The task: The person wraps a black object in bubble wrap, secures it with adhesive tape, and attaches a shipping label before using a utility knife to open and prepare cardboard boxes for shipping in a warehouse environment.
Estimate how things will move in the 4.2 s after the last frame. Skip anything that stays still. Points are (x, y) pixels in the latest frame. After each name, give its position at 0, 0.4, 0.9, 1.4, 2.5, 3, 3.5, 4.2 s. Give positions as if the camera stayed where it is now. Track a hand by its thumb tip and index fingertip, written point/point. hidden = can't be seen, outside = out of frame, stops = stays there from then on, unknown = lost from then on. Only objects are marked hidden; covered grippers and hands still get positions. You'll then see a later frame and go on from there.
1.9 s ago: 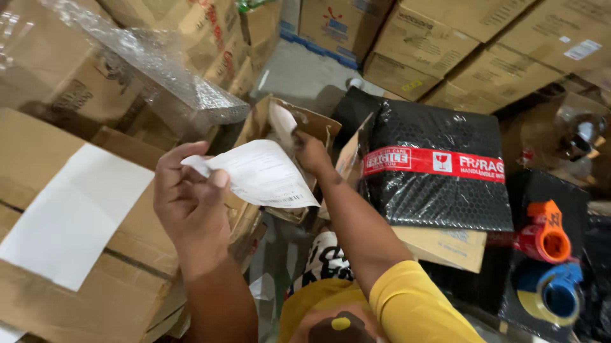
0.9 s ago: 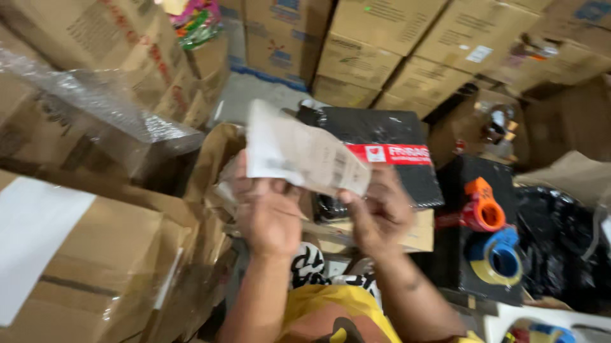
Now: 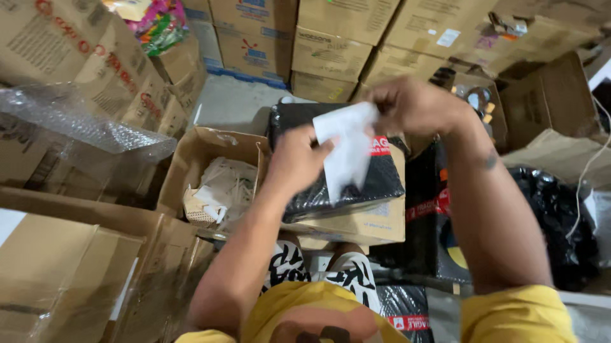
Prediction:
white printed shipping label: (346, 148) (384, 96) (337, 144) (338, 144) (336, 154) (348, 147) (359, 138) hidden
black wrapped parcel with red fragile tape: (334, 162) (334, 162) (334, 162) (334, 162) (333, 159) (339, 164) (347, 148) (361, 180)
left hand: (341, 146)/(334, 137) (369, 74)/(364, 72) (328, 135)/(307, 98) (332, 140)/(311, 92) (288, 128)/(267, 112) (282, 130)/(264, 122) (299, 114)/(284, 106) (289, 192)/(291, 172)
right hand: (373, 141)/(371, 129) (408, 107)/(404, 92) (352, 147)/(364, 128) (348, 147)/(364, 123) (304, 137)/(320, 107) (305, 166)/(319, 131) (401, 106)/(406, 112) (406, 210)/(393, 201)

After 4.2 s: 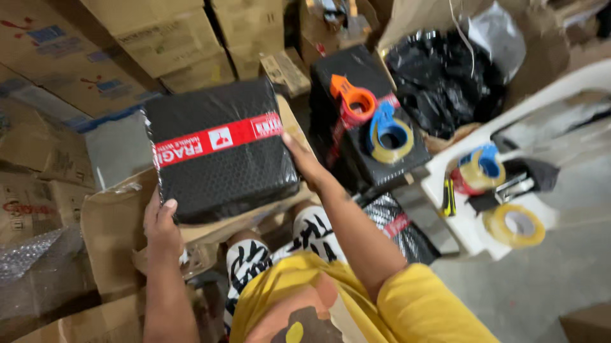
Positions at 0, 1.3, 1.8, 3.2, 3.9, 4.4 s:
black wrapped parcel with red fragile tape: (221, 148) (423, 232) (405, 262) stops
small cardboard box with green lettering: outside outside outside outside (58, 251) (210, 191)
white paper label sheet: hidden hidden hidden outside (27, 233) (219, 190)
left hand: (172, 206)/(167, 186) (380, 237)/(378, 209) (272, 247)/(264, 226) outside outside/(71, 333) (150, 247)/(138, 232)
right hand: (290, 139)/(283, 138) (424, 253)/(435, 260) (381, 213)/(407, 198) outside (156, 266)/(132, 240) (269, 255)/(264, 231)

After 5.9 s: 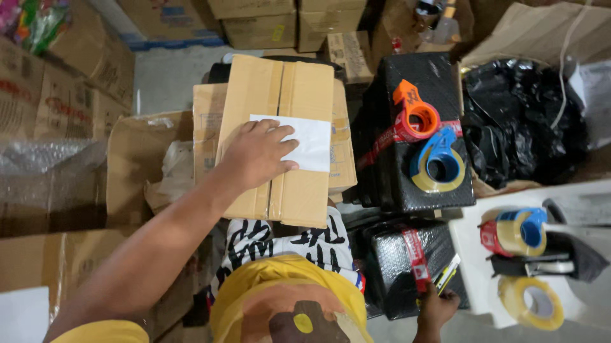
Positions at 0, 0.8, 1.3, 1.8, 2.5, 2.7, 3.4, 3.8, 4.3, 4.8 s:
white paper label sheet: (298, 143) (307, 134) (288, 133) (286, 136) (292, 136) (299, 137) (301, 133) stops
yellow and black utility knife: (446, 274) (316, 140) (334, 131) (306, 89) (238, 154) (230, 129) (218, 107) (222, 115) (229, 123) (242, 132)
left hand: (291, 169)/(294, 146) (300, 138)/(295, 133) (252, 149)/(255, 135) (274, 172)/(276, 155) (276, 160)/(268, 135) (279, 163)/(268, 130) (280, 161)/(268, 122) stops
right hand: (430, 277)/(444, 283) (314, 144)/(332, 124) (330, 138)/(342, 129) (315, 101)/(335, 90) (323, 189)/(315, 148) (310, 187)/(304, 150) (293, 170)/(288, 136) (295, 174)/(292, 140) (302, 184)/(298, 148) (307, 194)/(305, 157)

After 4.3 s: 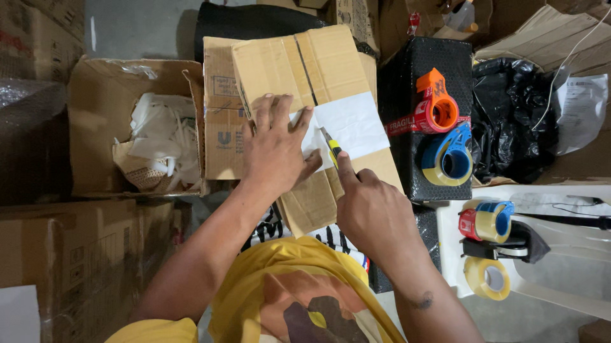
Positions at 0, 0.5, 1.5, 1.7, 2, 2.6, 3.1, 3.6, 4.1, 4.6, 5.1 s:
small cardboard box with green lettering: (315, 129) (315, 129) (315, 129) (315, 129) (308, 136) (299, 130) (297, 122) stops
white paper label sheet: (344, 129) (345, 128) (336, 135) (346, 128) (347, 134) (348, 131) (349, 113) (493, 126) (144, 258) (36, 284) (60, 258)
yellow and black utility knife: (333, 150) (339, 160) (392, 92) (386, 98) (400, 101) (409, 156) (416, 154) (474, 165) (147, 165) (17, 209) (63, 189)
left hand: (317, 157)/(306, 108) (315, 154)/(306, 106) (319, 181)/(314, 144) (316, 180)/(308, 149) (338, 145)/(303, 110) (360, 129)/(339, 85) (357, 95)/(341, 80) (472, 97)/(460, 80) (97, 234)/(83, 212) outside (2, 236)/outside
right hand: (350, 197)/(348, 153) (355, 209)/(353, 164) (350, 143)/(408, 80) (343, 137)/(395, 82) (367, 127)/(407, 92) (393, 166)/(409, 151) (399, 162)/(414, 145) (464, 170)/(461, 154) (159, 231)/(163, 147) (32, 262)/(9, 210) (77, 230)/(55, 186)

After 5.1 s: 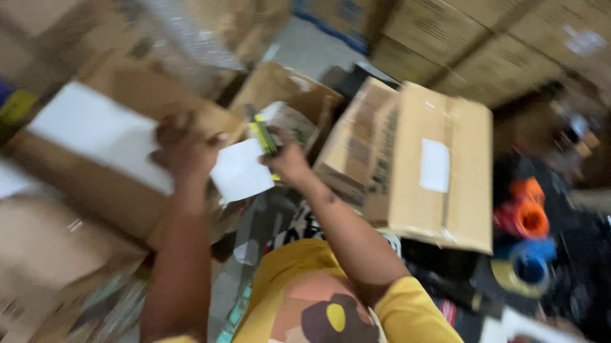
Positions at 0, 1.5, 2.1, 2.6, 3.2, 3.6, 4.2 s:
small cardboard box with green lettering: (437, 167) (451, 190) (414, 185) (442, 187) (416, 207) (399, 205) (420, 180)
white paper label sheet: (242, 171) (227, 171) stops
yellow and black utility knife: (262, 135) hidden hidden hidden hidden (162, 157) (162, 157)
black bubble wrap sheet: hidden (490, 124) (441, 109) (510, 67) (432, 160) (421, 165) (430, 141)
left hand: (223, 141)/(195, 115) (452, 138)/(466, 101) (424, 134)/(401, 99) (442, 137)/(468, 76) (405, 202)/(403, 169) (361, 131)/(328, 133) (355, 126)/(344, 129)
right hand: (260, 161)/(268, 130) (514, 174)/(529, 170) (521, 129)/(523, 132) (573, 88)/(589, 83) (444, 228)/(450, 213) (477, 225)/(510, 225) (510, 165)/(512, 180)

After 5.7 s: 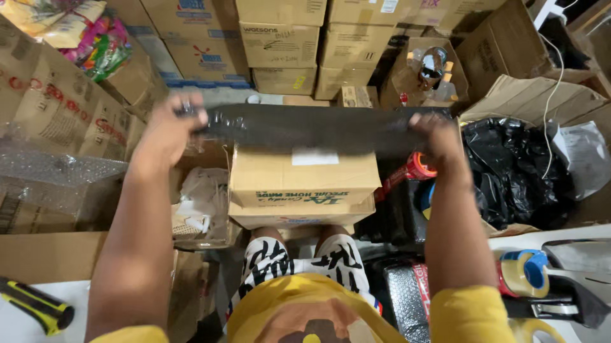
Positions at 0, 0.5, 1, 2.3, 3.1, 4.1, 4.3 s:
black bubble wrap sheet: (310, 129) (304, 136) (300, 148) (305, 139) (302, 134) stops
blue tape dispenser with clear tape: (429, 198) (429, 198) (429, 198) (429, 198) (438, 204) (326, 213) (302, 250)
left hand: (202, 114)/(198, 100) (205, 159)/(187, 142) (216, 178)/(205, 164) (256, 166)/(240, 123) (292, 175)/(302, 156) (325, 177)/(334, 143) (316, 189)/(333, 142)
right hand: (414, 119)/(415, 121) (409, 142)/(411, 146) (396, 159)/(396, 163) (384, 149)/(378, 136) (446, 218)/(473, 201) (315, 241)/(337, 205) (301, 261)/(318, 243)

